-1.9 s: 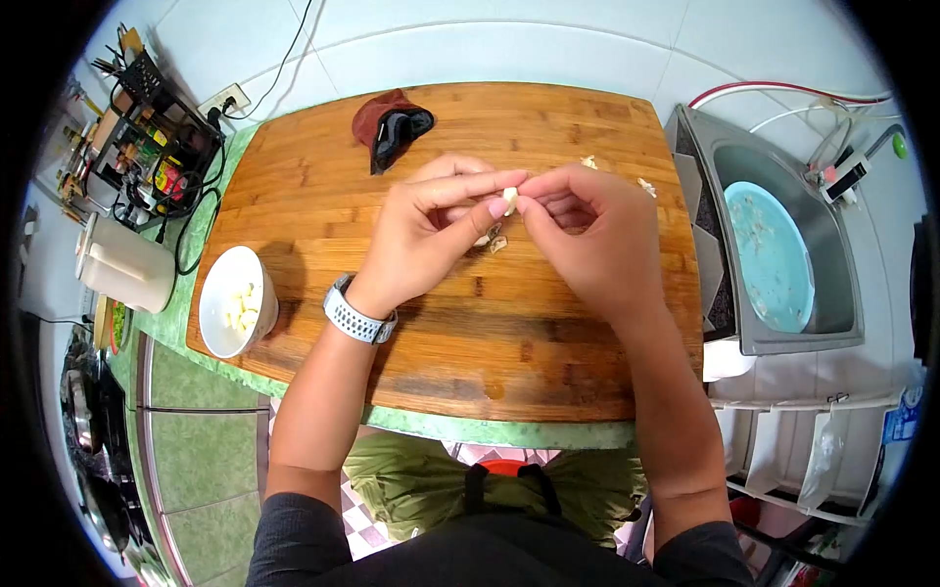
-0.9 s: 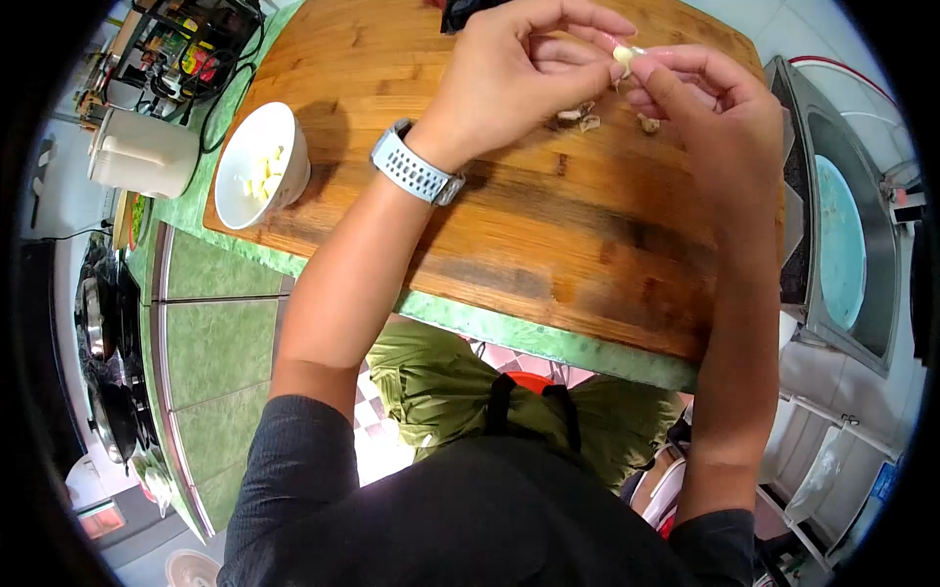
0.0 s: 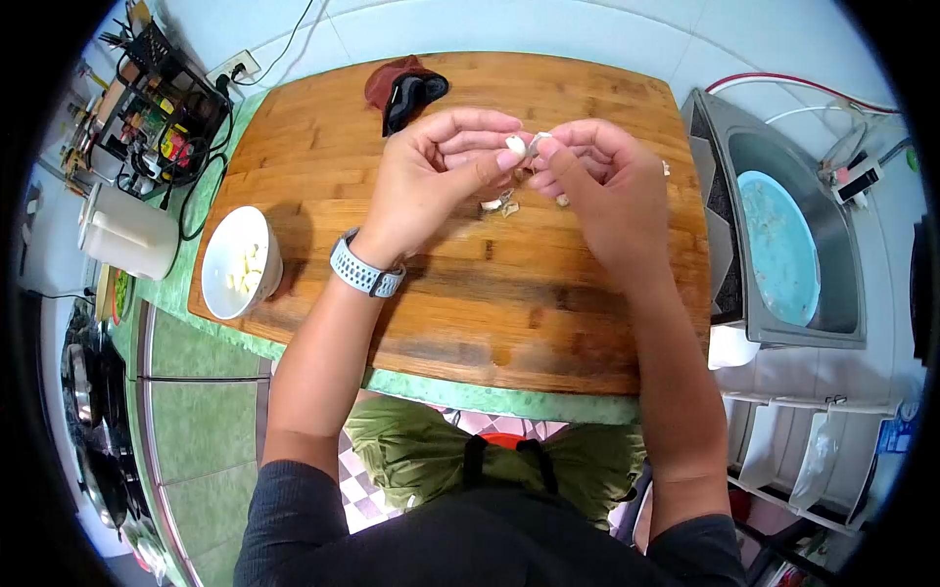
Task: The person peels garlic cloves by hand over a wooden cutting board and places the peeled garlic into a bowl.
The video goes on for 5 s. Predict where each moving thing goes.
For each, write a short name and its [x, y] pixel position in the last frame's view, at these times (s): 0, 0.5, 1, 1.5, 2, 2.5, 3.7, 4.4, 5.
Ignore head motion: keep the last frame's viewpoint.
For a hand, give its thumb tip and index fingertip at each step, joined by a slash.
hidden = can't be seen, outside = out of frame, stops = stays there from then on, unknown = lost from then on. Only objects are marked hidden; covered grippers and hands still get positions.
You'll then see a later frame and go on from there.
left hand: [509, 154]/[511, 125] [511, 153]/[518, 119] [519, 168]/[526, 136] [515, 170]/[524, 141] [515, 166]/[523, 138] [520, 174]/[529, 143] [505, 164]/[514, 134] [508, 166]/[515, 129] [503, 157]/[510, 121]
right hand: [547, 145]/[544, 145] [534, 157]/[537, 151] [537, 167]/[552, 167] [541, 162]/[551, 158] [535, 159]/[544, 154] [533, 169]/[540, 168] [534, 162]/[535, 160] [553, 145]/[556, 143] [544, 149]/[546, 133]

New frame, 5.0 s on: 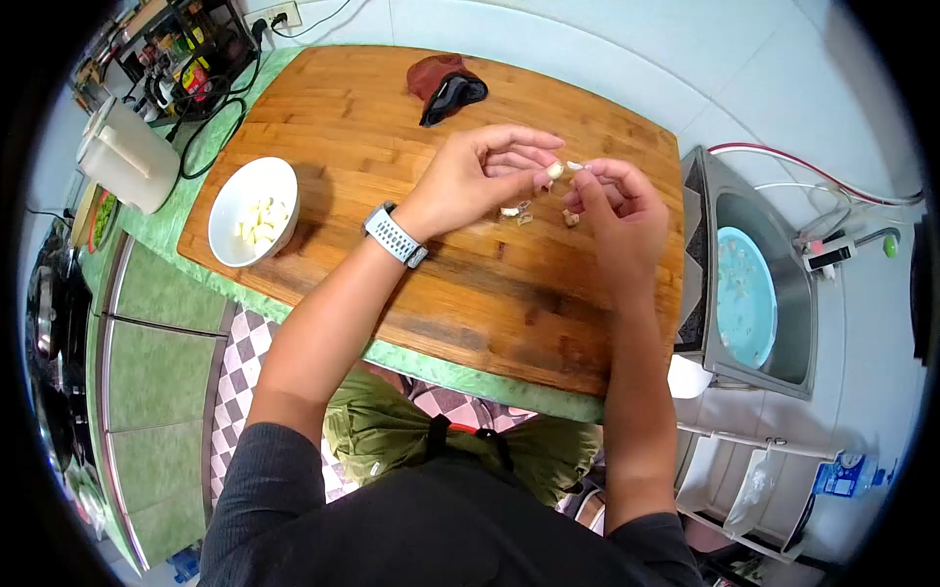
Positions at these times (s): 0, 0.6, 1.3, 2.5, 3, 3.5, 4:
left hand: [543, 177]/[553, 147] [546, 185]/[558, 153] [535, 170]/[538, 131] [646, 68]/[629, 23] [154, 488]/[151, 474] [248, 553]/[243, 540] [244, 539]/[240, 525]
right hand: [578, 179]/[582, 166] [576, 178]/[577, 172] [746, 329]/[741, 315] [730, 321]/[729, 319] [769, 287]/[766, 285] [840, 252]/[830, 241] [792, 263]/[787, 261]

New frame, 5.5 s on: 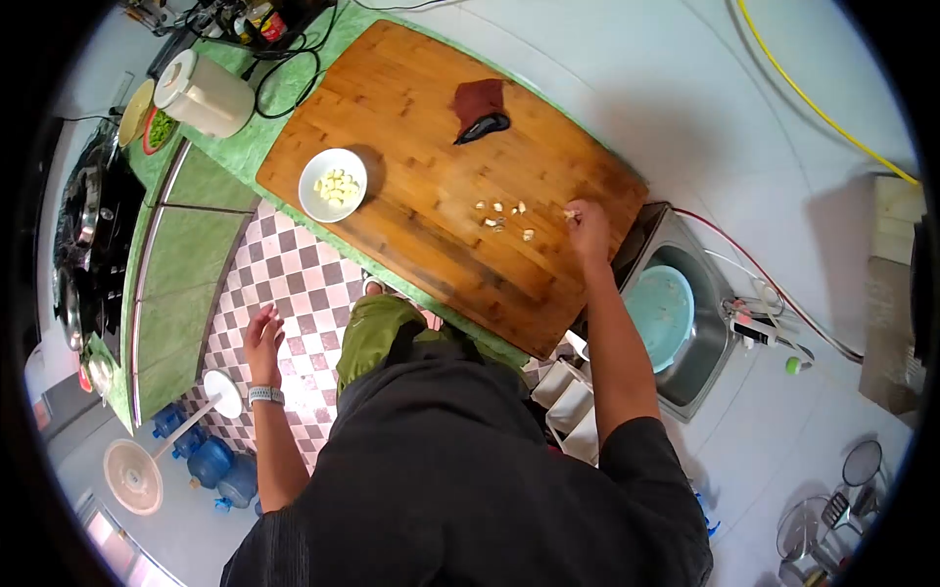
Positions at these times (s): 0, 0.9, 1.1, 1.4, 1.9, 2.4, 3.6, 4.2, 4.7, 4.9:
unpeeled garlic chunk: [570, 214] [513, 229] [520, 242] [516, 247] [558, 246] hidden [556, 232] [556, 232] hidden hidden
left hand: [272, 320]/[270, 308] [500, 237]/[514, 216] [510, 243]/[521, 231] [505, 252]/[510, 244] [431, 269]/[438, 258] [401, 271]/[406, 259] [462, 223]/[474, 213] [501, 218]/[511, 207] [546, 214]/[552, 203] [537, 214]/[543, 206]
right hand: [571, 216]/[572, 205] [509, 244]/[521, 228] [516, 258]/[527, 239] [511, 263]/[522, 242] [556, 253]/[562, 241] [526, 244]/[531, 231] [527, 253]/[521, 244] [532, 247]/[528, 239] [540, 216]/[542, 207] [544, 217]/[549, 208]

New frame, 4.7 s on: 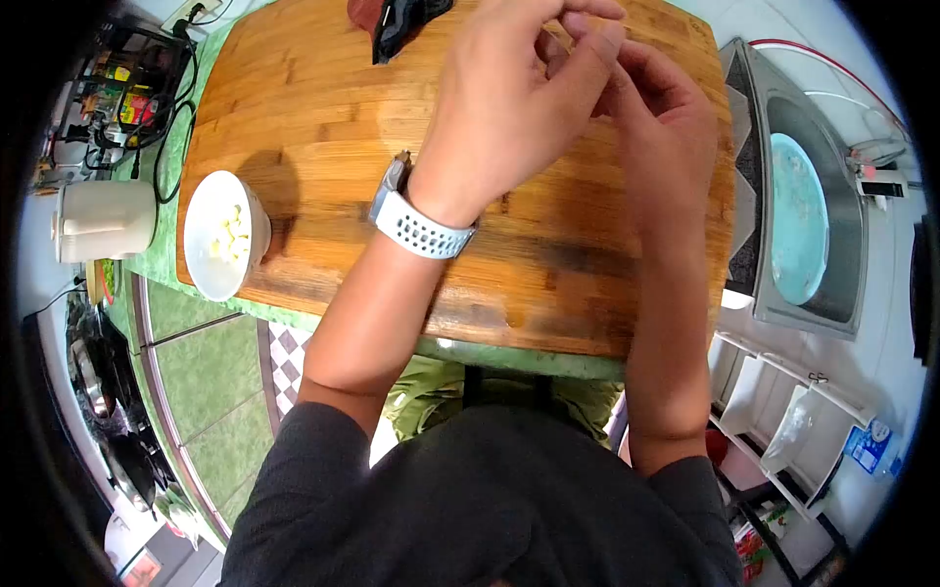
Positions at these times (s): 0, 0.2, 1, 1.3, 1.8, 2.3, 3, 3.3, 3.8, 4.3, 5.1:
garlic clove: [608, 115] [609, 102] [611, 63] [612, 66] [602, 61] [602, 64] [598, 65] [600, 68] [601, 60] [611, 72] [606, 70]
small garlic clove: hidden hidden [585, 53] [579, 51] [574, 57] [575, 61] [569, 62] [571, 65] [573, 55] [575, 58] [578, 63]
left hand: [612, 30]/[607, 6] [591, 43]/[590, 27] [584, 58]/[596, 47] [592, 65]/[598, 48] [590, 72]/[586, 54] [591, 73]/[591, 39] [590, 71]/[581, 63] [592, 75]/[582, 65] [588, 66]/[585, 52] [593, 68]/[592, 53] [604, 76]/[607, 60]
right hand: [598, 62]/[588, 49] [610, 53]/[605, 35] [619, 74]/[619, 52] [615, 79]/[618, 55] [614, 78]/[616, 59] [618, 76]/[613, 66] [613, 83]/[610, 78] [618, 88]/[619, 83] [622, 79]/[617, 72] [619, 86]/[622, 85] [628, 86]/[630, 82]

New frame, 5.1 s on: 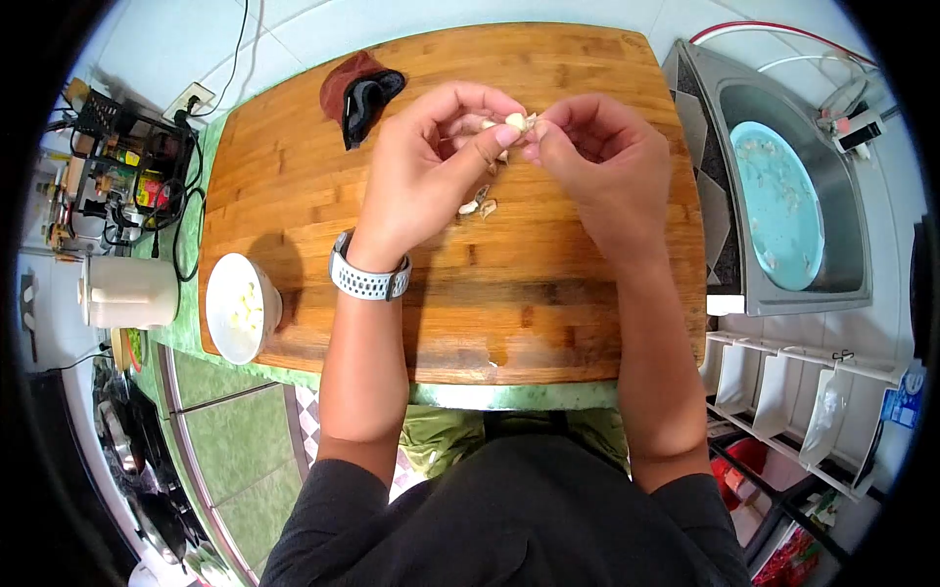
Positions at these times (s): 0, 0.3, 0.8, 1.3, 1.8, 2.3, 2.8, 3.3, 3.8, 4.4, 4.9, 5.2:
left hand: [511, 129]/[514, 113] [508, 117]/[508, 99] [508, 122]/[507, 101] [513, 123]/[515, 104] [506, 130]/[522, 100] [512, 132]/[521, 94] [511, 122]/[519, 106] [508, 124]/[516, 108] [506, 124]/[510, 105] [506, 124]/[504, 108] [516, 122]/[521, 105] [515, 124]/[523, 105]

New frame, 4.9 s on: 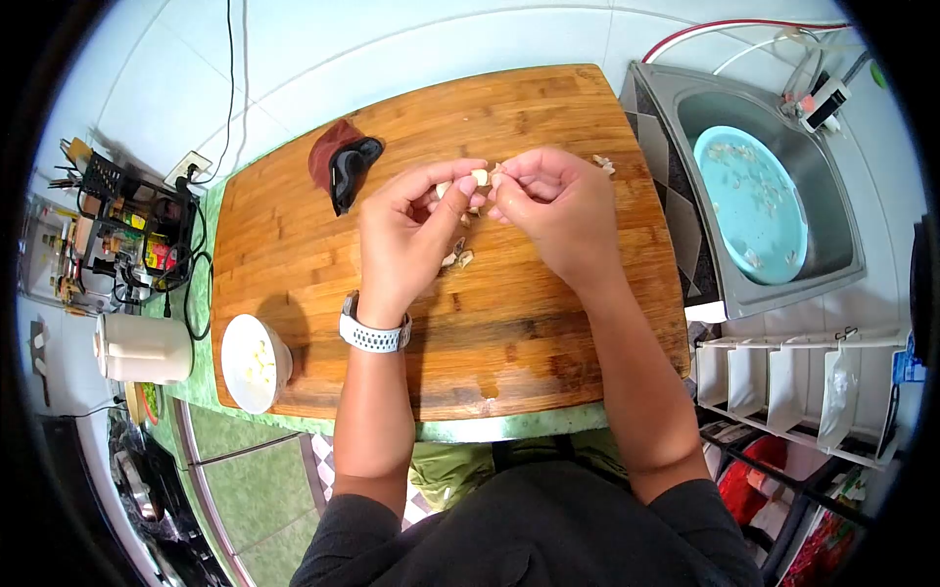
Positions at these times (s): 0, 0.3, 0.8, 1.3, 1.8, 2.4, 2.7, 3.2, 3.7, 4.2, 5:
garlic clove: [479, 176] [472, 174] [452, 167] [418, 152] hidden hidden hidden hidden hidden hidden hidden
small garlic clove: [442, 189] [442, 193] hidden hidden hidden hidden [473, 180] [475, 175] [468, 180] [478, 187] [478, 178]
left hand: [472, 182]/[476, 166] [471, 185]/[478, 165] [448, 174]/[467, 160] [406, 158]/[428, 162] [209, 349]/[201, 348] [353, 163]/[423, 166] [404, 140]/[481, 132] [473, 190]/[475, 152] [465, 196]/[461, 171] [464, 201]/[466, 179] [463, 193]/[469, 166]
right hand: [497, 180]/[497, 178] [493, 182]/[490, 178] [580, 136]/[576, 130] [752, 214]/[753, 210] [761, 196]/[755, 174] [691, 116]/[686, 95] [494, 182]/[492, 154] [489, 185]/[490, 161] [489, 187]/[489, 168] [499, 191]/[502, 188] [497, 187]/[500, 175]

